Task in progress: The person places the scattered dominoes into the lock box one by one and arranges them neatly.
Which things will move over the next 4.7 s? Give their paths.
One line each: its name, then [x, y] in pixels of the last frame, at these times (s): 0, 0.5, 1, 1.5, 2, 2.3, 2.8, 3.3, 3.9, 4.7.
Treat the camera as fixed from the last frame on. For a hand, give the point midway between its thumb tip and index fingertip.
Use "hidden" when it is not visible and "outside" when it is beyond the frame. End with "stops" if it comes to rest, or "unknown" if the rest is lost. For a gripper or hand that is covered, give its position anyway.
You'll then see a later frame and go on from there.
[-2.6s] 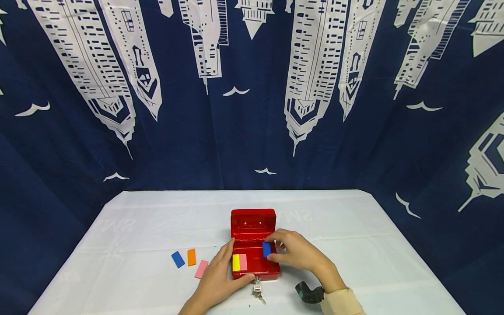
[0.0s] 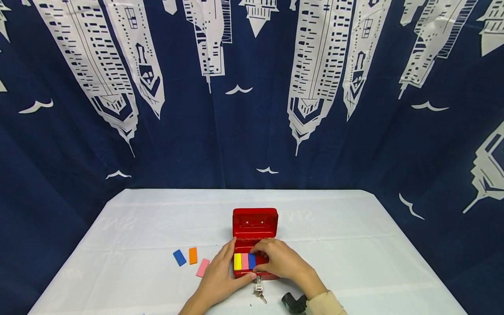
right hand: [258, 263] [258, 262] [258, 262] [257, 259] [270, 244] [278, 244] [274, 252] stops

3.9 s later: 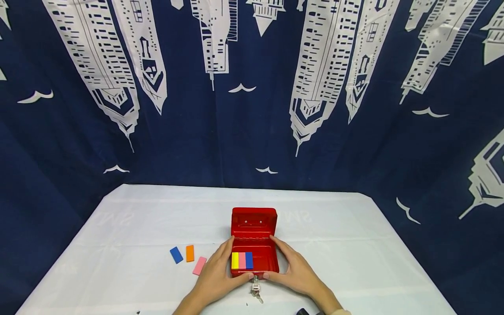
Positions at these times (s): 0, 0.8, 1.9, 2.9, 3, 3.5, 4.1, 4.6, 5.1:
left hand: [248, 255] [248, 254] [248, 254] [249, 255] [248, 256] [240, 251] [219, 255] [206, 260] [205, 265]

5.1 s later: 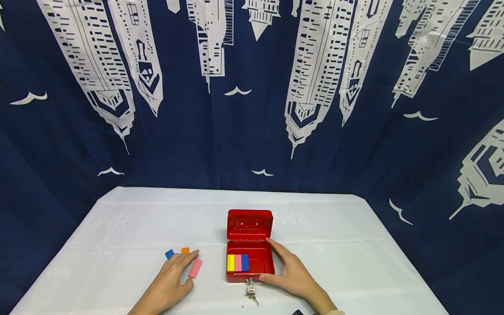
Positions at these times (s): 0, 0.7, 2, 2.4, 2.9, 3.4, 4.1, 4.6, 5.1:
pink domino: [195, 269] [201, 265] [205, 269] [206, 269] [210, 262] [217, 259] [233, 255] [245, 254] [255, 254]
left hand: [201, 267] [208, 265] [213, 270] [215, 269] [218, 263] [226, 260] [242, 255] [253, 255] [263, 256]

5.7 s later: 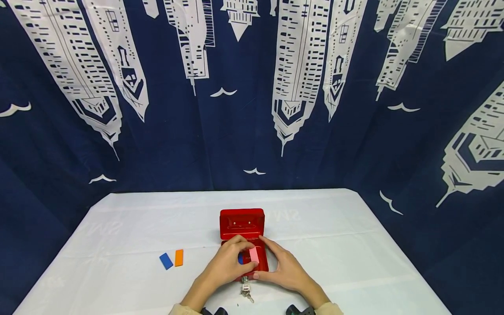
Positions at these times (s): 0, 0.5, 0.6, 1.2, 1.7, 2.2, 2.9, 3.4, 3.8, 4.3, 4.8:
left hand: [261, 256] [264, 257] [264, 258] [268, 260] [268, 260] [268, 260] [267, 258] [265, 256] [262, 256] [253, 256] [239, 249]

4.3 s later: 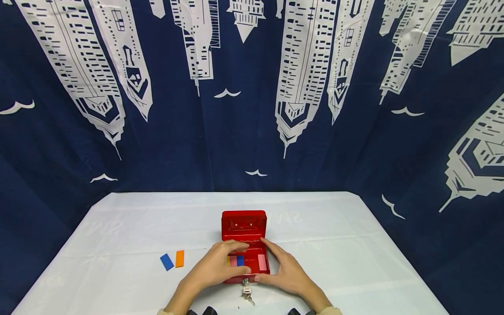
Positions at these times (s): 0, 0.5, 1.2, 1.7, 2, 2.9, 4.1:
left hand: [255, 258] [241, 251] [217, 240] [200, 241] [191, 246] [187, 259] [195, 256]

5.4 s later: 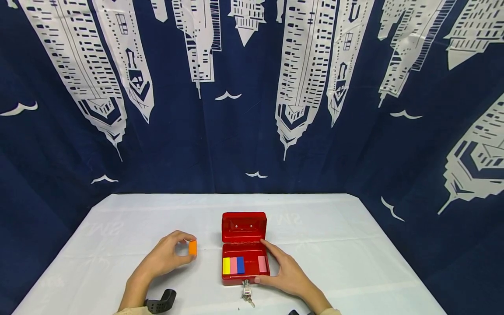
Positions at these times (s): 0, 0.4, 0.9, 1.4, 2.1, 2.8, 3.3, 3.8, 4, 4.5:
orange domino: [193, 248] [197, 246] [208, 246] [217, 245] [230, 249] [242, 255] [248, 257] [254, 261] stops
left hand: [201, 250] [206, 247] [216, 248] [226, 246] [237, 251] [249, 257] [256, 257] [261, 262] [261, 262] [262, 266]

